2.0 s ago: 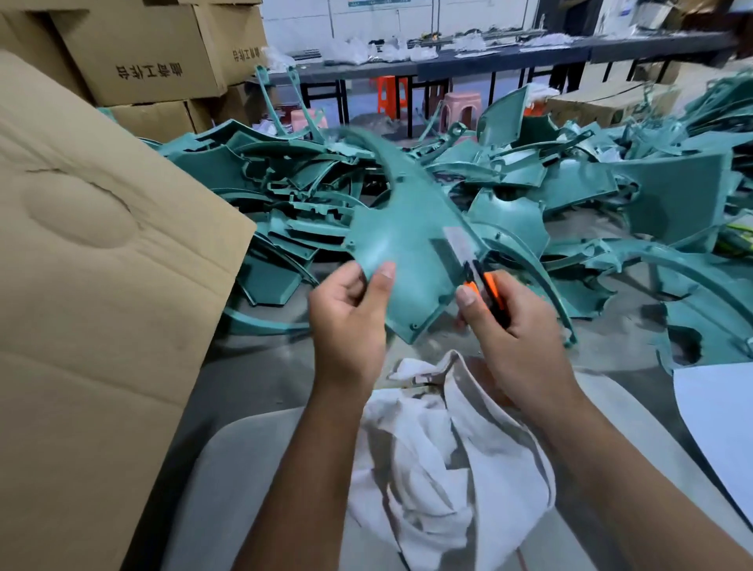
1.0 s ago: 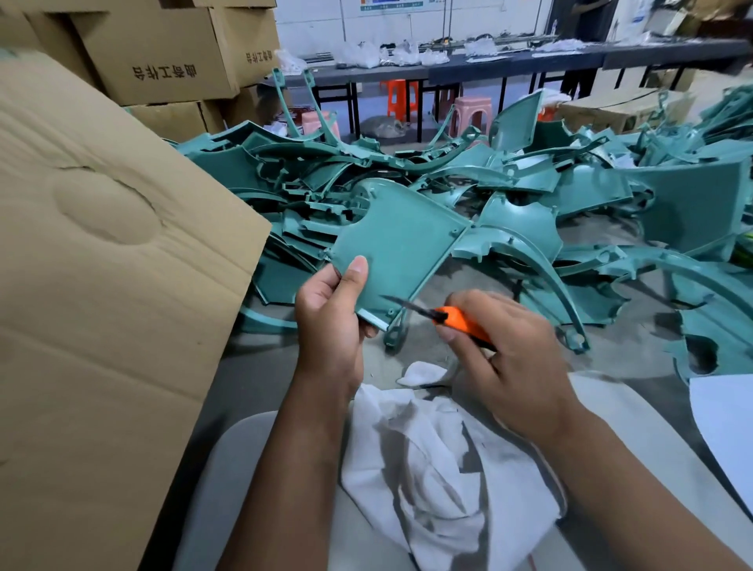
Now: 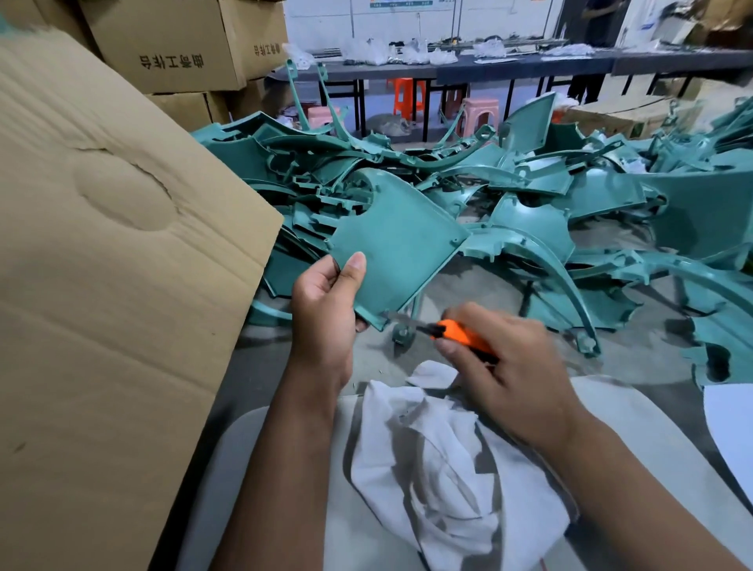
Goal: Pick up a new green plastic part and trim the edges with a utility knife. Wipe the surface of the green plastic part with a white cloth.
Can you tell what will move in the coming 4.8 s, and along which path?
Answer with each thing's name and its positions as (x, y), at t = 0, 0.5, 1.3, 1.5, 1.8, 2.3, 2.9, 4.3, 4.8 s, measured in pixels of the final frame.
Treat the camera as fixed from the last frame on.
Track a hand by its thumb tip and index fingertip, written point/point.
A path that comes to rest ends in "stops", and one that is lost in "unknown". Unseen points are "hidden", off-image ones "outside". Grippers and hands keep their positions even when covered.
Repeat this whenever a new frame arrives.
green plastic part with curved arm: (394, 244) (386, 248) (343, 227) (388, 225) (452, 236) (462, 253) (410, 288) (422, 264) (427, 248)
orange utility knife: (456, 334) (532, 310) (522, 349) stops
white cloth: (456, 473) (456, 473) (467, 359) (505, 329) (487, 314) (529, 300) (491, 313) (523, 304) (516, 309)
left hand: (359, 257)/(373, 253) (347, 258)/(365, 245) (334, 255)/(316, 234) (390, 264)/(368, 230) (458, 288)/(433, 258) (456, 299)/(452, 254) (396, 312)/(395, 279) (438, 305)/(436, 288) (431, 253)/(425, 238)
right hand: (443, 331)/(450, 335) (515, 307)/(529, 308) (455, 357)/(450, 329) (496, 306)/(492, 289) (467, 309)/(478, 326) (511, 300)/(514, 326) (469, 310)/(489, 331) (508, 283)/(501, 297) (499, 293)/(499, 288)

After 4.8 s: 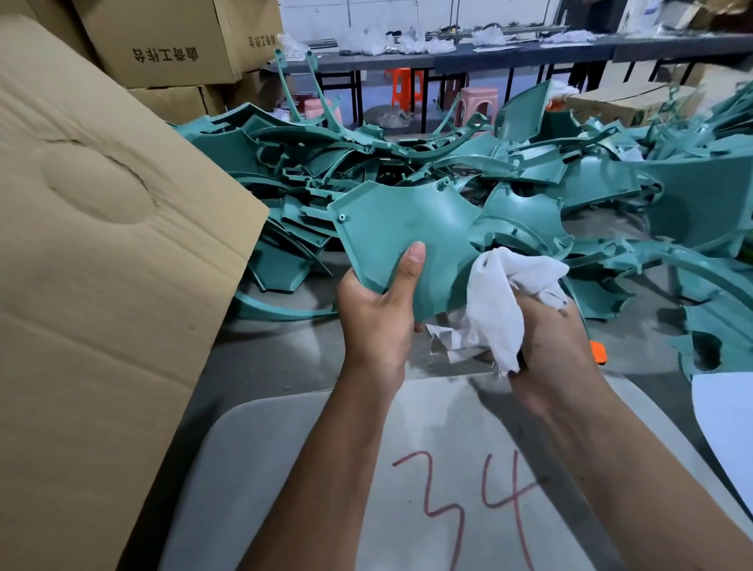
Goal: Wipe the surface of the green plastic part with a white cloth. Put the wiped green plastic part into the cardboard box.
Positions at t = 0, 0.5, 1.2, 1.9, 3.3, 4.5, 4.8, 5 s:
green plastic part with curved arm: (412, 239) (352, 247) (444, 262) (469, 273) (450, 267) (333, 223) (290, 216) (304, 173)
white cloth: (504, 300) (599, 274) (586, 274) (601, 273) (532, 270) (409, 376) (446, 399) (429, 440)
left hand: (416, 244)/(408, 229) (342, 243)/(342, 247) (367, 268)/(397, 278) (441, 286)/(423, 304) (438, 291)/(444, 276) (309, 239)/(319, 235) (234, 240)/(269, 228) (237, 172)/(278, 175)
right hand: (487, 285)/(486, 280) (592, 279)/(581, 263) (554, 279)/(567, 271) (566, 276)/(598, 297) (518, 261)/(521, 298) (411, 356)/(444, 376) (428, 369)/(427, 374) (438, 340)/(387, 409)

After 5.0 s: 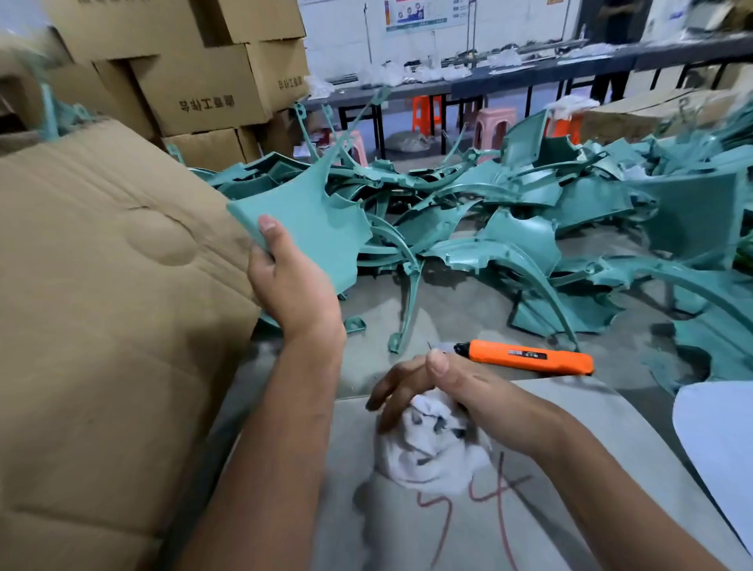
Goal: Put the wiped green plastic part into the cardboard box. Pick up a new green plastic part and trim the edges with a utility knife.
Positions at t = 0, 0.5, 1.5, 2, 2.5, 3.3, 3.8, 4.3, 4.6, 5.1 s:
green plastic part with curved arm: (308, 224) (173, 105) outside hidden hidden hidden hidden hidden hidden hidden
green plastic part with curved arm: (480, 253) (480, 253) (480, 253) (480, 253) (480, 253) (376, 254) (361, 272) (401, 267) (412, 273) (414, 273)
orange utility knife: (520, 357) (520, 357) (520, 357) (520, 357) (520, 357) (519, 356) (471, 294) (439, 296) (439, 302) (435, 306)
white cloth: (432, 445) (422, 418) stops
left hand: (261, 221)/(293, 222) (114, 50)/(151, 105) outside (97, 14)/(98, 44) (411, 305)/(421, 301) (374, 295)/(361, 270) (340, 289)/(341, 293) (381, 295)/(396, 326) (392, 310)/(404, 335) (398, 310)/(407, 338)
right hand: (414, 350)/(383, 411) (364, 229)/(379, 282) outside (304, 247)/(313, 274) (474, 271)/(459, 254) (451, 344)/(470, 325) (479, 284)/(479, 292) (444, 299)/(456, 320) (444, 305)/(460, 326) (438, 307)/(458, 329)

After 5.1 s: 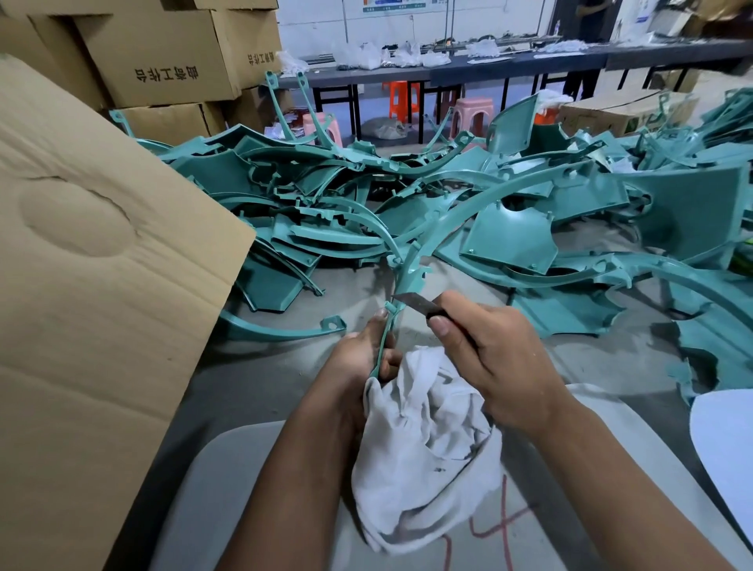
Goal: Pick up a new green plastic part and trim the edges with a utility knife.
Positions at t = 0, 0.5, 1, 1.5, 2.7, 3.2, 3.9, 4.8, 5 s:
green plastic part with curved arm: (409, 271) (403, 284) (408, 288) (377, 281) (399, 308) (379, 308) (353, 330) (364, 294) (358, 290)
orange utility knife: (438, 313) (496, 274) (456, 303) (487, 290) (450, 310) (490, 284) (498, 278) (486, 309) (475, 293)
left hand: (384, 310)/(394, 342) (382, 320)/(395, 350) (387, 322)/(398, 353) (358, 299)/(367, 337) (386, 343)/(388, 358) (371, 352)/(378, 356) (350, 333)/(374, 337) (368, 306)/(349, 282) (352, 298)/(346, 274)
right hand: (435, 310)/(457, 336) (496, 274)/(488, 297) (452, 297)/(461, 316) (480, 284)/(475, 309) (443, 306)/(461, 330) (486, 279)/(481, 290) (499, 273)/(503, 286) (483, 308)/(491, 311) (471, 297)/(476, 311)

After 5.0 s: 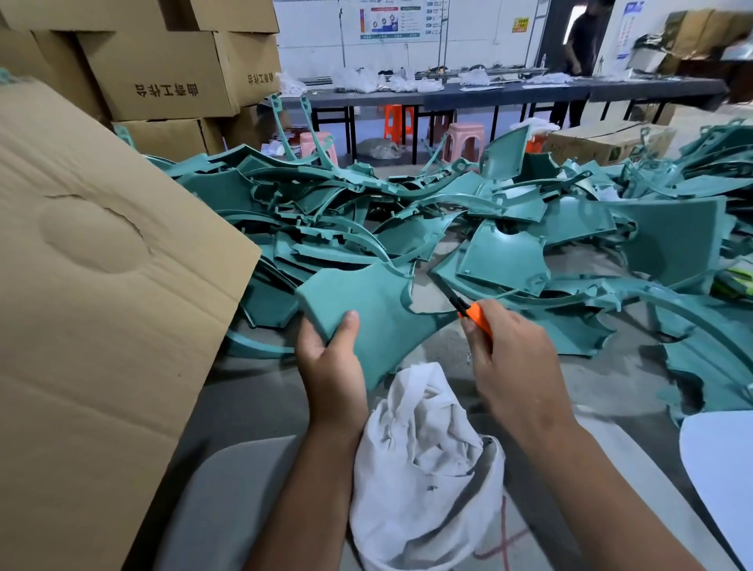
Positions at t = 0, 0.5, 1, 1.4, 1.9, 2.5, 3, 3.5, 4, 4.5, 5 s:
green plastic part with curved arm: (367, 312) (375, 313) (360, 313) (344, 312) (374, 320) (368, 324) (376, 317) (377, 317) (376, 319) (379, 323) (445, 333)
orange utility knife: (474, 314) (473, 311) (545, 300) (513, 307) (458, 340) (454, 342) (525, 316) (505, 327) (457, 351) (530, 307) (530, 335)
left hand: (353, 317)/(347, 292) (370, 314)/(379, 297) (356, 321)/(342, 300) (339, 320)/(319, 316) (369, 332)/(361, 325) (363, 339)/(355, 333) (368, 330)/(367, 309) (368, 333)/(374, 324) (369, 336)/(374, 327) (359, 328)/(346, 312) (368, 350)/(396, 302)
right hand: (469, 318)/(474, 331) (467, 313)/(483, 333) (544, 295)/(553, 315) (527, 325)/(526, 318) (473, 360)/(451, 319) (465, 351)/(458, 342) (531, 337)/(538, 320) (518, 347)/(514, 337) (456, 355)/(467, 364) (506, 294)/(515, 294) (497, 306)/(503, 321)

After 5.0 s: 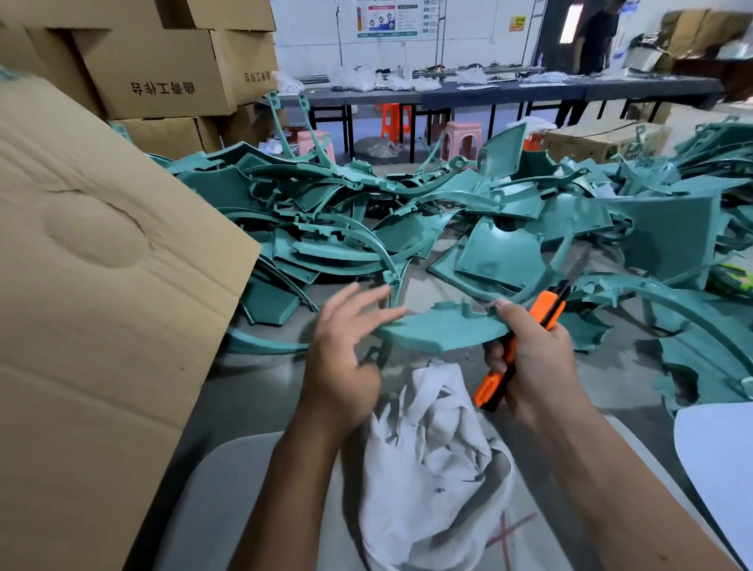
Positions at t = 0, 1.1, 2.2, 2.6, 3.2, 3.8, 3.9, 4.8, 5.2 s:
green plastic part with curved arm: (445, 327) (412, 324) (369, 343) (373, 359) (350, 311) (431, 307) (422, 291) (381, 278) (380, 279)
orange utility knife: (529, 330) (478, 305) (481, 304) (528, 304) (548, 298) (518, 310) (520, 300) (518, 304) (476, 313)
left hand: (369, 345)/(397, 297) (399, 336)/(402, 330) (353, 355)/(362, 333) (351, 372)/(364, 348) (333, 326)/(336, 298) (396, 320)/(399, 299) (386, 329)/(392, 297) (371, 294)/(363, 277) (374, 296)/(364, 284)
right hand: (496, 301)/(502, 315) (473, 304)/(480, 334) (467, 305)/(479, 332) (521, 301)/(536, 333) (542, 292)/(545, 323) (477, 312)/(492, 323) (479, 299)/(489, 310) (509, 290)/(519, 330) (460, 307)/(481, 339)

